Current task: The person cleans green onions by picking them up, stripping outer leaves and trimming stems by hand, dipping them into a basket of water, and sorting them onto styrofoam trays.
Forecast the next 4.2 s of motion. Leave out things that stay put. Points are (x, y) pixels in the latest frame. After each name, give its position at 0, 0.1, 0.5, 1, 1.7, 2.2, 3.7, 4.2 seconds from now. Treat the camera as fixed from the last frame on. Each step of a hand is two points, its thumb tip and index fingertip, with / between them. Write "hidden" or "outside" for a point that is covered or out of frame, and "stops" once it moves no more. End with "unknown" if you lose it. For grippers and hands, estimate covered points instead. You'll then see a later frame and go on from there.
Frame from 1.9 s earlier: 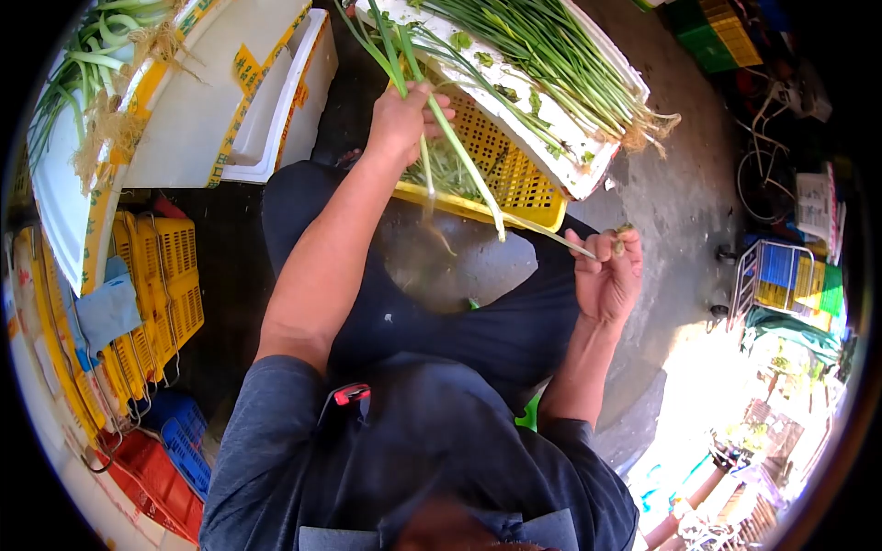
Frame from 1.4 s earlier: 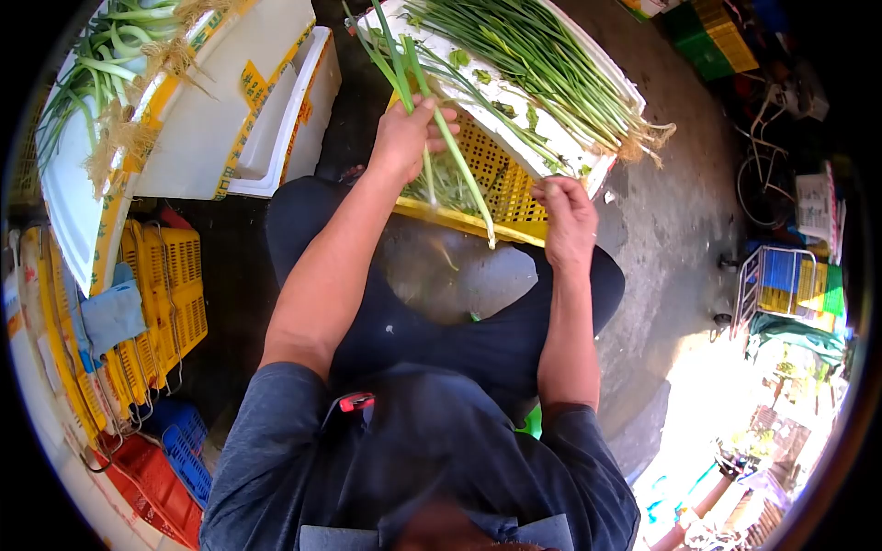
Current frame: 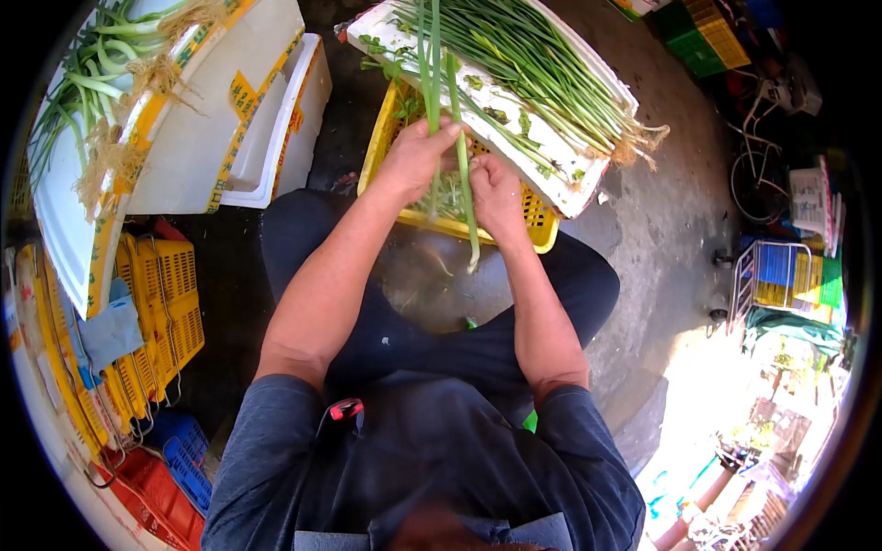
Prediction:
small bunch of green onions: (441, 131) (442, 132) (440, 134) (452, 140) (399, 117) (385, 112) (389, 116) (407, 122)
single green onion with roots: (502, 129) (502, 129) (502, 129) (502, 129) (502, 129) (502, 129) (486, 112) (454, 139)
thin outer onion leaf: hidden hidden (471, 157) (501, 169) (516, 240) hidden hidden hidden
left hand: (458, 125)/(463, 129) (460, 126)/(465, 130) (456, 127)/(462, 134) (467, 137)/(471, 145) (400, 102)/(409, 106) (412, 95)/(404, 108) (410, 105)/(414, 112) (431, 119)/(436, 121)
right hand: (474, 166)/(467, 168) (479, 165)/(478, 167) (479, 168)/(471, 173) (510, 170)/(500, 165) (559, 235)/(554, 234) (512, 196)/(508, 185) (522, 141)/(523, 140) (475, 161)/(477, 160)

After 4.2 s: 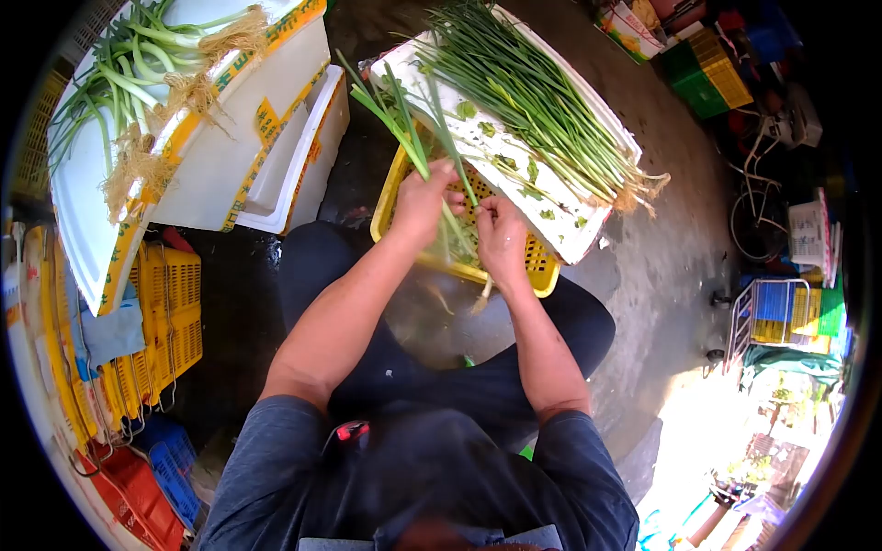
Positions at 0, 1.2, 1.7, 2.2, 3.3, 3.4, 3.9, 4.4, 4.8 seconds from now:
small bunch of green onions: (423, 167) (419, 157) (448, 176) (445, 177) (433, 169) (434, 170) (422, 162) (424, 159) (419, 151)
single green onion with roots: (469, 190) (447, 146) (495, 163) (483, 172) hidden hidden hidden hidden hidden
left hand: (447, 166)/(451, 168) (443, 156)/(447, 153) (473, 178)/(477, 185) (468, 175)/(475, 186) (453, 161)/(447, 160) (451, 161)/(447, 161) (437, 154)/(444, 159) (453, 149)/(447, 156) (448, 148)/(443, 154)
right hand: (484, 208)/(486, 207) (463, 210)/(466, 204) (540, 140)/(530, 134) (558, 157)/(554, 162) (452, 222)/(459, 208) (449, 218)/(455, 208) (456, 234)/(464, 238) (596, 170)/(598, 163) (588, 165)/(592, 164)

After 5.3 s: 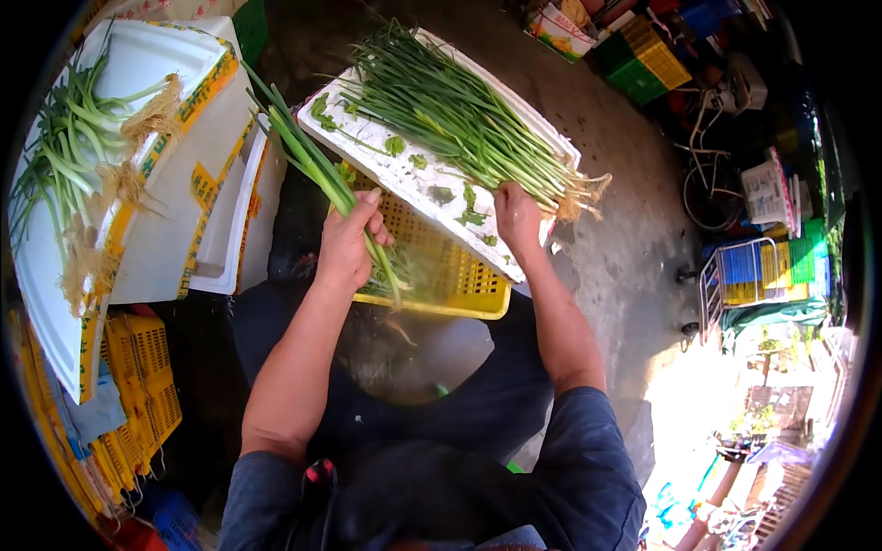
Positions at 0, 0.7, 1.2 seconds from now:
right hand: (498, 192)/(501, 191) (459, 232)/(458, 223) (515, 194)/(516, 184)

